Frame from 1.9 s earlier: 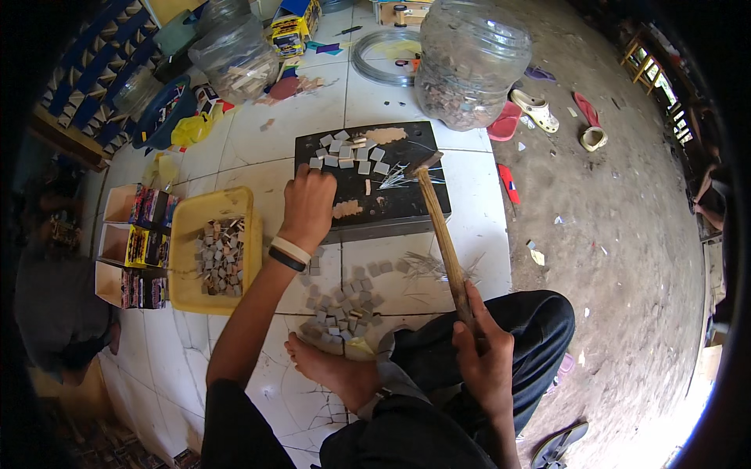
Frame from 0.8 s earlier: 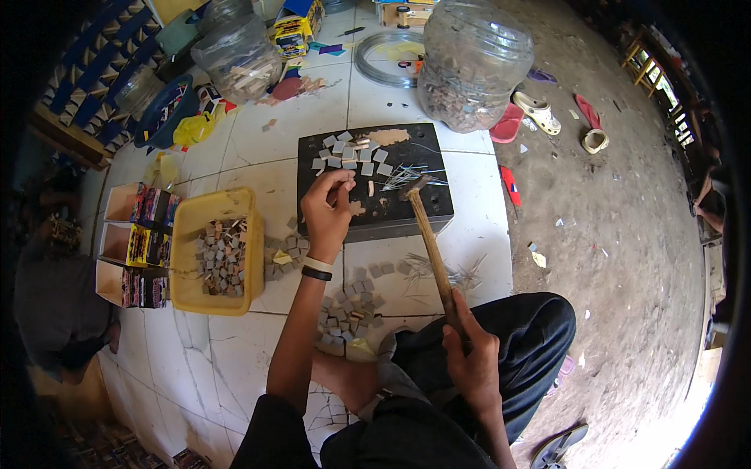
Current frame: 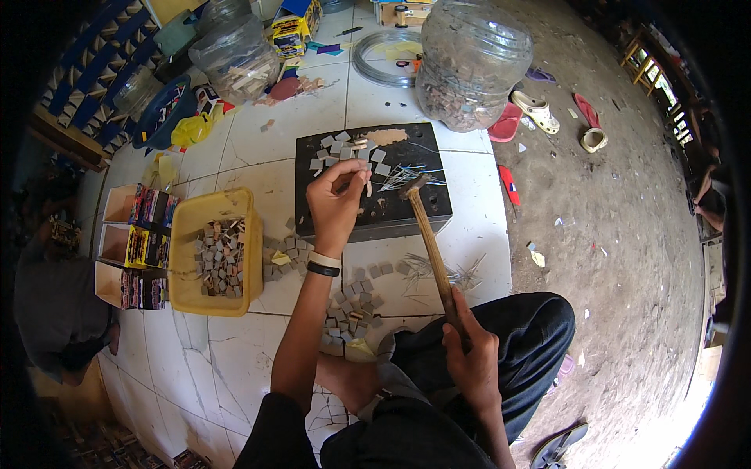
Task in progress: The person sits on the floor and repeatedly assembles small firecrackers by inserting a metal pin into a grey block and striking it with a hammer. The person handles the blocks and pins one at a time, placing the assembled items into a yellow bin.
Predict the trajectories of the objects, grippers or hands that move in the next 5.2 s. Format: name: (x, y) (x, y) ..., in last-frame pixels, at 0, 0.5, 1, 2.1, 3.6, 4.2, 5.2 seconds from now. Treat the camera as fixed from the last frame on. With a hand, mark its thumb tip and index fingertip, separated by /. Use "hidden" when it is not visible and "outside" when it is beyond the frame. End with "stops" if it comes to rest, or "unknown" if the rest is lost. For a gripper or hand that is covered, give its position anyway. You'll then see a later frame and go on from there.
wooden-handled hammer: (435, 258) (434, 246) (425, 222) (407, 256) hidden hidden (429, 246)
left hand: (362, 173)/(363, 163) (365, 174)/(366, 163) (366, 177)/(367, 168) (358, 189)/(360, 181) (354, 184)/(350, 174) (362, 180)/(361, 174) (368, 181)/(368, 177)
right hand: (450, 328)/(456, 289) (452, 320)/(458, 277) (449, 305)/(451, 258) (426, 326)/(429, 280) (377, 203)/(366, 188) (379, 195)/(378, 171) (427, 263)/(430, 248)

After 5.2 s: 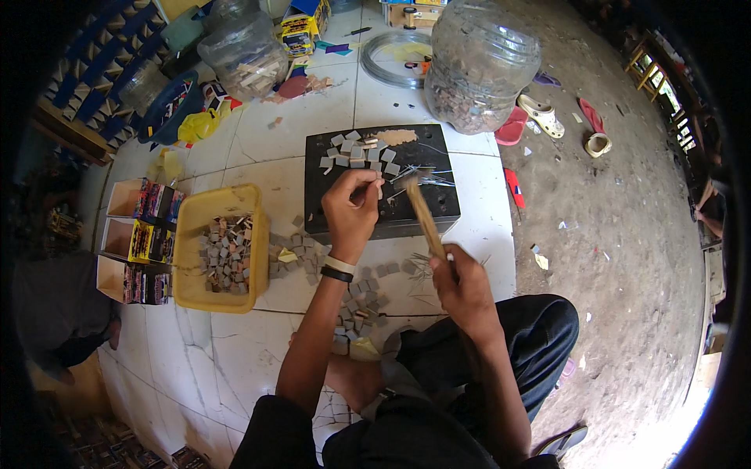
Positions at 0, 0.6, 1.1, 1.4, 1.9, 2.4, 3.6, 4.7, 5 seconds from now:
wooden-handled hammer: (437, 246) (414, 193) (417, 207) (456, 255) (458, 261) (458, 261) (417, 192) (453, 257) (458, 286)
small grey block: (380, 191) (380, 192) (380, 191) (379, 198) (385, 231) (392, 233) (383, 195) hidden hidden
thin metal pin: (381, 181) (381, 180) (381, 180) (373, 185) (385, 216) (392, 220) hidden hidden hidden
left hand: (378, 181)/(377, 176) (375, 183)/(376, 178) (375, 182)/(371, 165) (371, 184)/(370, 176) (381, 214)/(378, 206) (386, 219)/(384, 213) (376, 187)/(353, 167) (230, 222)/(225, 206) (346, 170)/(347, 149)
right hand: (434, 263)/(438, 248) (442, 258)/(431, 204) (442, 254)/(432, 208) (456, 275)/(459, 240) (396, 237)/(393, 222) (404, 238)/(396, 226) (447, 249)/(430, 190) (456, 264)/(458, 234) (426, 206)/(423, 185)

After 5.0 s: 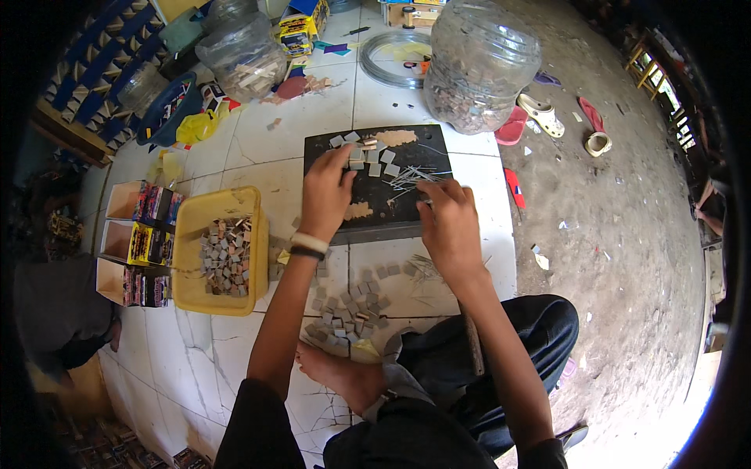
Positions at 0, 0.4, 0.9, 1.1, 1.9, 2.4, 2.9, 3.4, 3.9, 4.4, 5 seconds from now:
wooden-handled hammer: (467, 314) (467, 314) (467, 314) (467, 314) (467, 314) (467, 314) (467, 314) (455, 235) (418, 195) (443, 269) (450, 261)
small grey block: (374, 170) (364, 172) (374, 185) (374, 186) (374, 186) (373, 184) hidden hidden hidden (376, 184) (375, 204)
thin metal pin: hidden hidden (386, 172) (381, 174) (375, 177) (376, 178) (378, 180) (379, 179) (378, 179) (376, 176) (371, 195)
left hand: (345, 171)/(346, 150) (357, 178)/(357, 168) (364, 192)/(366, 182) (365, 193)/(367, 182) (365, 192)/(367, 178) (373, 183)/(362, 163) (375, 182)/(362, 162) (377, 178)/(359, 168) (378, 178)/(361, 172) (374, 180)/(372, 172) (368, 194)/(362, 184)
right hand: (426, 208)/(423, 186) (409, 189)/(403, 181) (392, 172)/(388, 155) (385, 170)/(382, 153) (381, 172)/(379, 167) (381, 176)/(379, 168) (393, 164)/(392, 143) (449, 255)/(457, 228) (444, 237)/(428, 185) (442, 291)/(446, 259) (377, 215)/(377, 192)

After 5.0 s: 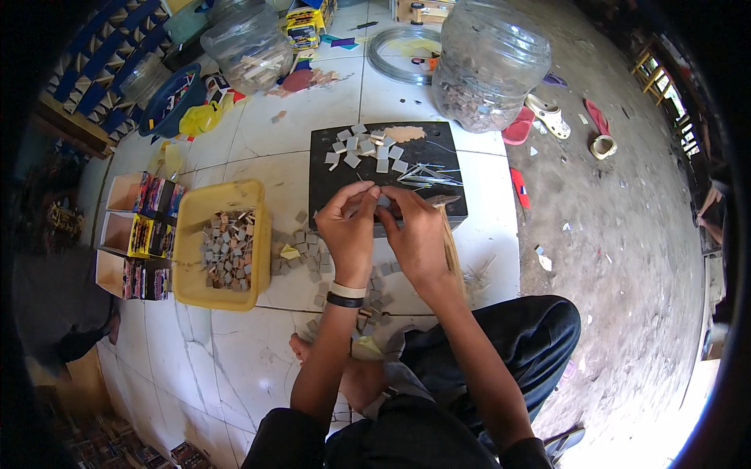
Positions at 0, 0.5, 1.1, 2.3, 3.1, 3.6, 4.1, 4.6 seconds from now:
small grey block: (383, 200) (381, 186) (379, 185) (374, 187) (372, 188) (372, 189) (383, 189) hidden
thin metal pin: (378, 191) (357, 171) (358, 167) (370, 175) (370, 173) (369, 175) (356, 175) (361, 193)
left hand: (375, 190)/(369, 180) (357, 175)/(356, 158) (358, 175)/(360, 152) (367, 174)/(363, 169) (366, 171)/(365, 165) (364, 173)/(361, 167) (353, 174)/(348, 168) (356, 187)/(352, 181)
right hand: (384, 211)/(385, 188) (384, 192)/(381, 176) (383, 192)/(383, 176) (375, 197)/(377, 180) (376, 198)/(377, 182) (377, 198)/(377, 178) (377, 197)/(381, 171) (369, 200)/(371, 192)

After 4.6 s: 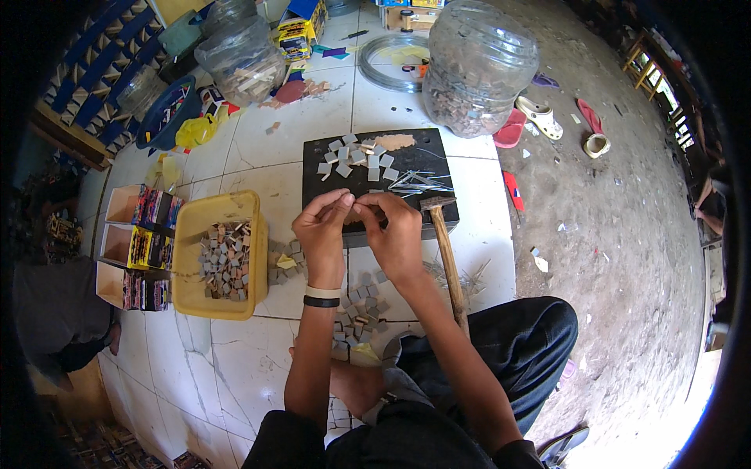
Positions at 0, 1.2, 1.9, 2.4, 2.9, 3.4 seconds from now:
thin metal pin: (353, 202) (368, 195) (373, 192) (348, 185) (359, 183) (359, 181)
left hand: (349, 196)/(345, 190) (363, 190)/(357, 188) (368, 189)/(362, 188) (344, 185)/(341, 180) (352, 179)/(349, 175) (352, 177)/(350, 175)
right hand: (361, 208)/(363, 200) (370, 200)/(373, 198) (377, 200)/(380, 199) (381, 203)/(382, 188) (375, 203)/(368, 189) (376, 201)/(369, 188)

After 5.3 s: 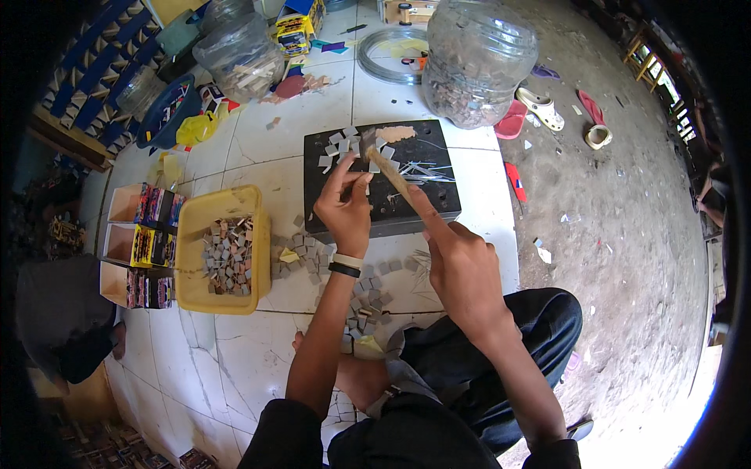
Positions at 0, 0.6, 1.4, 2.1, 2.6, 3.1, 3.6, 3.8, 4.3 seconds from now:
wooden-handled hammer: (411, 195) (404, 177) (408, 189) (473, 235) (480, 251) stops
small grey block: hidden hidden hidden (374, 163) (361, 168) (381, 183) stops
thin metal pin: hidden hidden hidden hidden hidden hidden (396, 174) (393, 188) (383, 227)
left hand: (367, 176)/(355, 157) (371, 172)/(347, 145) (369, 175)/(351, 151) (290, 186)/(290, 167) (359, 178)/(360, 157) (379, 194)/(378, 173) (369, 195)/(364, 176) (386, 214)/(386, 201) (372, 212)/(374, 205)
right hand: (439, 242)/(420, 190) (440, 231)/(415, 173) (444, 229)/(419, 180) (471, 225)/(467, 203) (408, 196)/(404, 184) (413, 198)/(406, 184) (419, 196)/(408, 189) (395, 217)/(393, 211) (391, 243)/(388, 233)

